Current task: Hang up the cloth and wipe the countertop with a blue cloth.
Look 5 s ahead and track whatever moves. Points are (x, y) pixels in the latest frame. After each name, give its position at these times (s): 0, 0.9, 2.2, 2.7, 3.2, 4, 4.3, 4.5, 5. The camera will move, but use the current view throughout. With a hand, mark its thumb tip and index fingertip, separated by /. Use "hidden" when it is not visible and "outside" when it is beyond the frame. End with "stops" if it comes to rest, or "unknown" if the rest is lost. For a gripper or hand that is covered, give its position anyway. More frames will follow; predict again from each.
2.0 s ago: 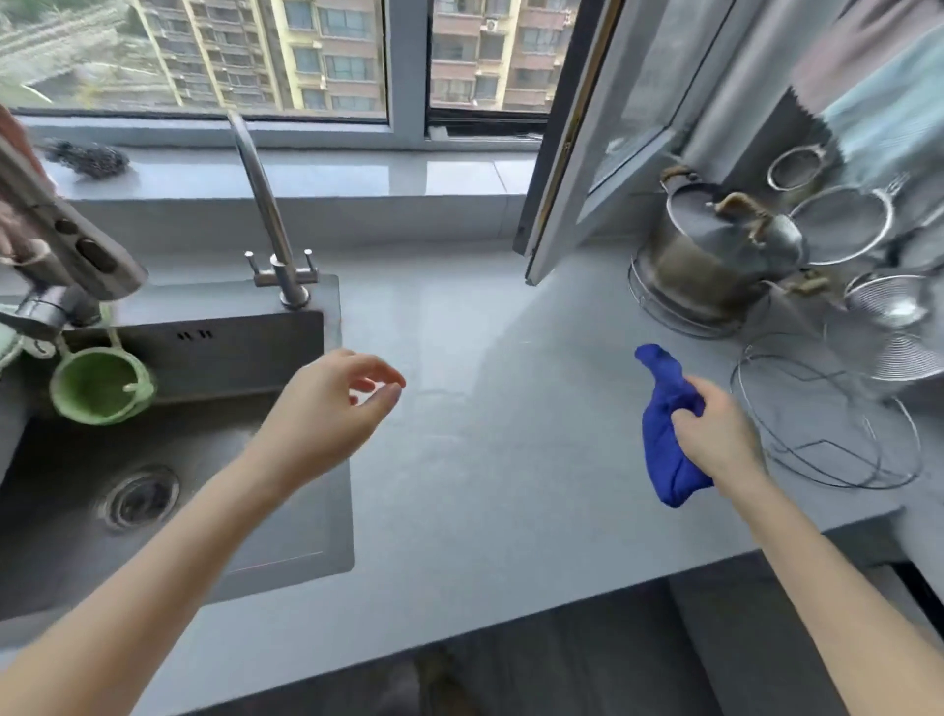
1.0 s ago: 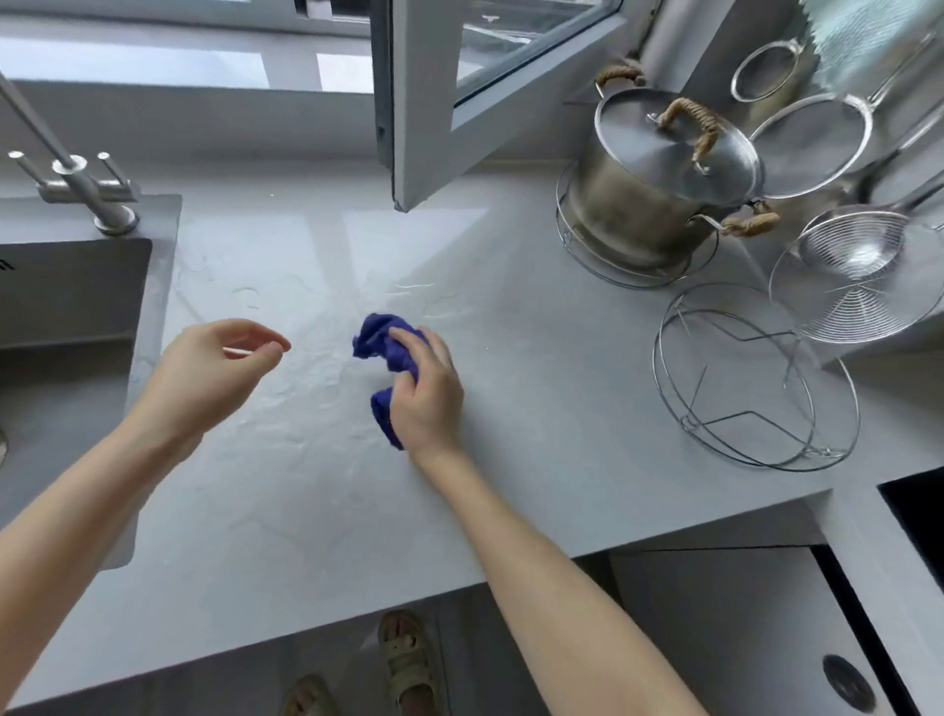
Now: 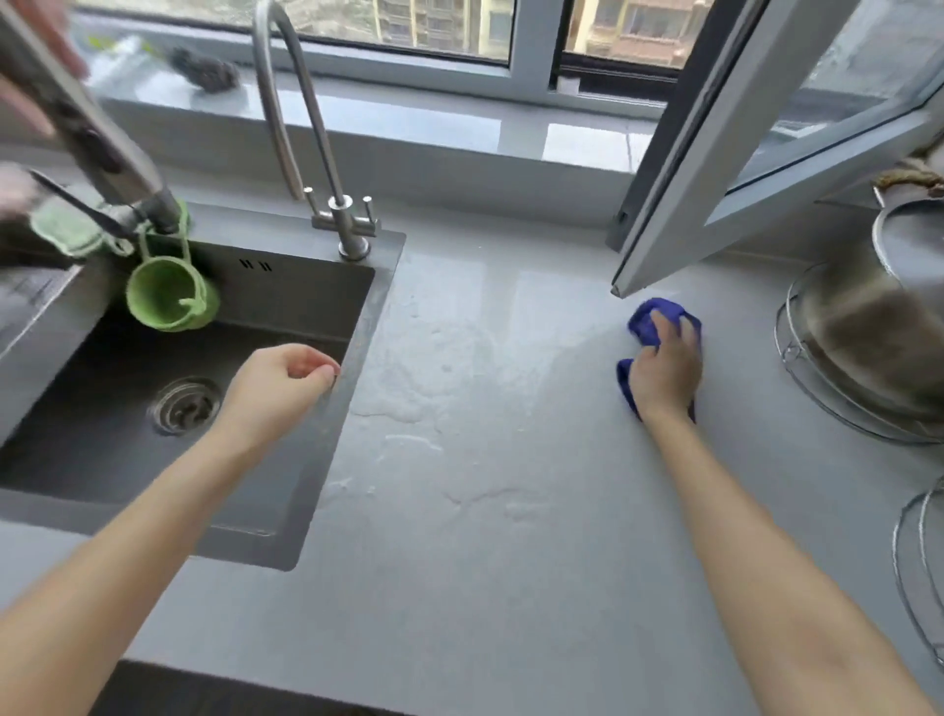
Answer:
blue cloth: (661, 351) (501, 321) (612, 534) (377, 368) (476, 567) (522, 550) (564, 594) (577, 562) (449, 420)
left hand: (329, 367)/(344, 369) (191, 420)/(207, 420) (177, 402)/(190, 406) (124, 397)/(140, 399) (182, 420)/(188, 426) (207, 387)/(227, 389) (255, 392)/(269, 398) (297, 395)/(309, 401) (379, 341)/(392, 343)
right hand: (654, 352)/(652, 322) (517, 341)/(492, 306) (564, 542)/(587, 501) (368, 412)/(390, 365) (423, 581)/(448, 531) (551, 529)/(553, 506) (617, 585)/(676, 559) (535, 522)/(601, 500) (448, 437)/(444, 413)

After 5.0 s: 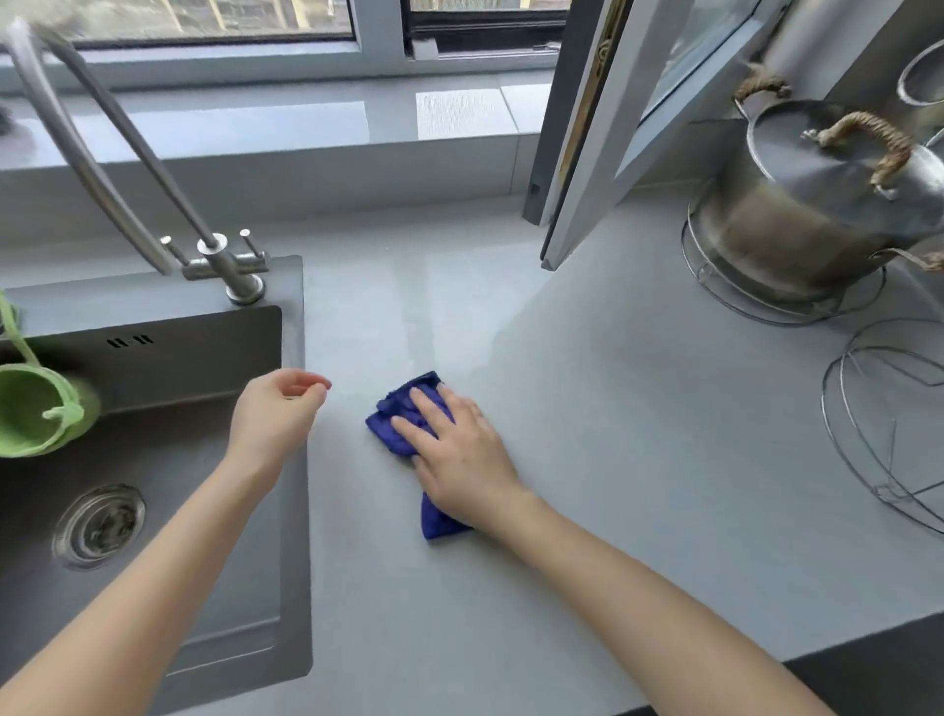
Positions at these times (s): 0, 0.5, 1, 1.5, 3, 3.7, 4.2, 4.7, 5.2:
blue cloth: (420, 443) (468, 278) (404, 244) (501, 325) (513, 567) (601, 397) (279, 390) (148, 467) (109, 472)
left hand: (319, 390)/(335, 388) (258, 355)/(272, 342) (180, 408)/(194, 395) (199, 403)/(214, 393) (49, 712)/(73, 657) (152, 490)/(168, 462) (141, 445)/(146, 435) (110, 414)/(120, 413) (68, 393)/(158, 359)
right hand: (426, 462)/(412, 436) (441, 274)/(449, 242) (385, 231)/(395, 212) (499, 326)/(480, 308) (510, 583)/(517, 523) (590, 383)/(606, 358) (284, 393)/(256, 372) (43, 445)/(102, 435) unknown

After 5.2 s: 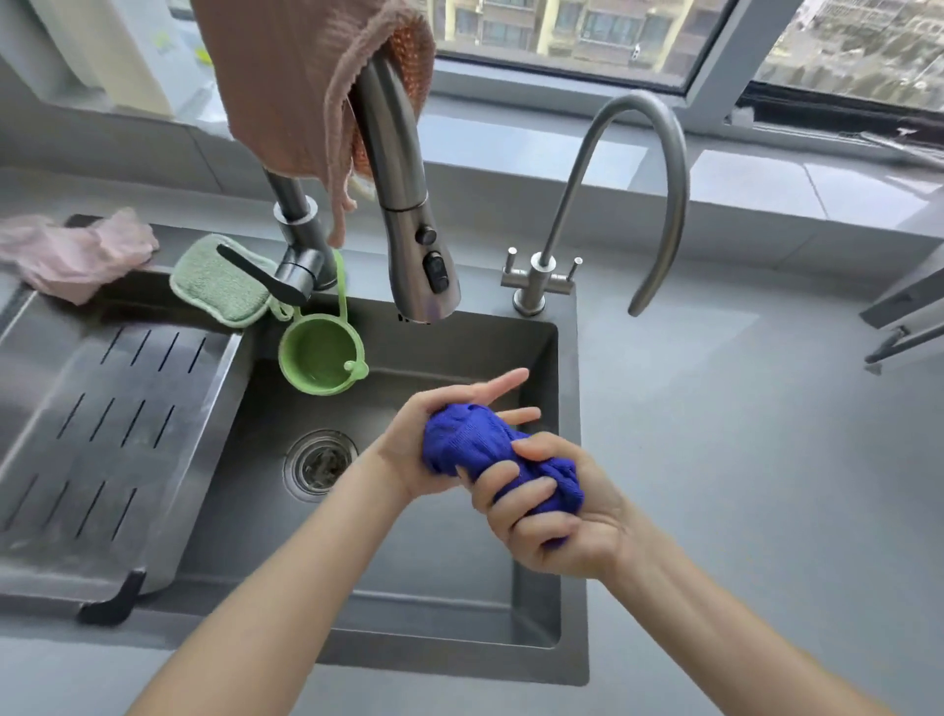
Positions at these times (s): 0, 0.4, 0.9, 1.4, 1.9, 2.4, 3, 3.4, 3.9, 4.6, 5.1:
blue cloth: (494, 458) (488, 424) (472, 454) (495, 452) (658, 513) (866, 593) (631, 548) (811, 338) (596, 462) (783, 679) (768, 592)
left hand: (503, 387)/(527, 365) (509, 356)/(496, 397) (493, 421)/(488, 420) (515, 412)/(505, 424) (594, 417)/(592, 423) (732, 441)/(722, 443) (631, 386)/(629, 370) (540, 365)/(542, 353) (494, 413)/(506, 401) (517, 595)/(518, 578) (483, 587)/(501, 601)

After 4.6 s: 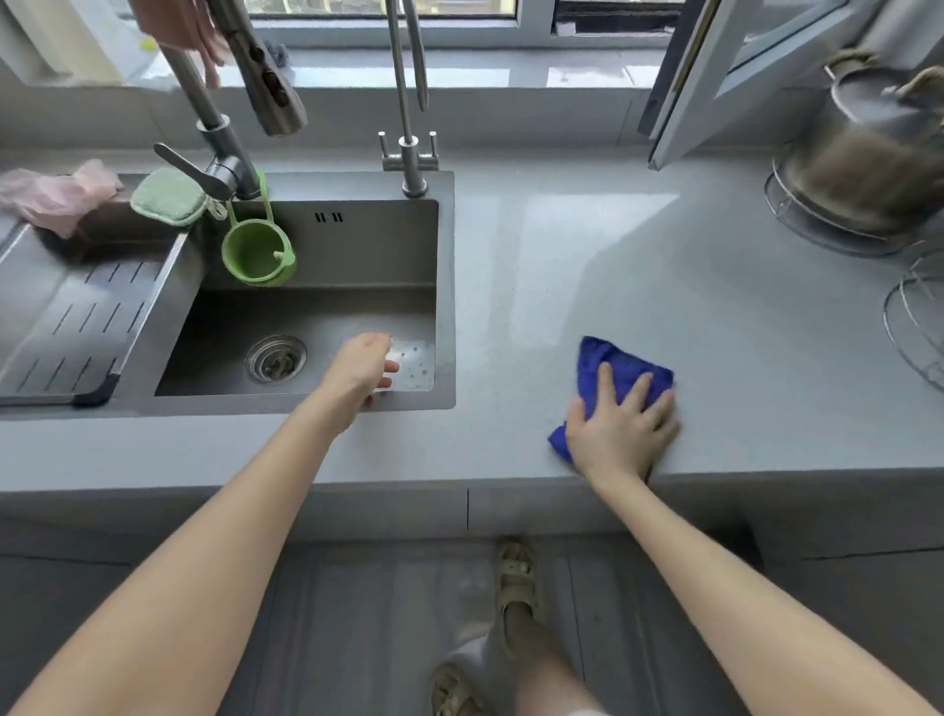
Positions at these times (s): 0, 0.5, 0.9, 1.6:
blue cloth: (612, 396) (604, 347) (651, 339) (496, 180)
left hand: (386, 337)/(396, 343) (360, 335)/(379, 350) (396, 243)/(413, 250) (381, 200)/(392, 204)
right hand: (579, 404)/(601, 381) (601, 347)/(605, 323) (598, 342)/(626, 325) (502, 187)/(476, 187)

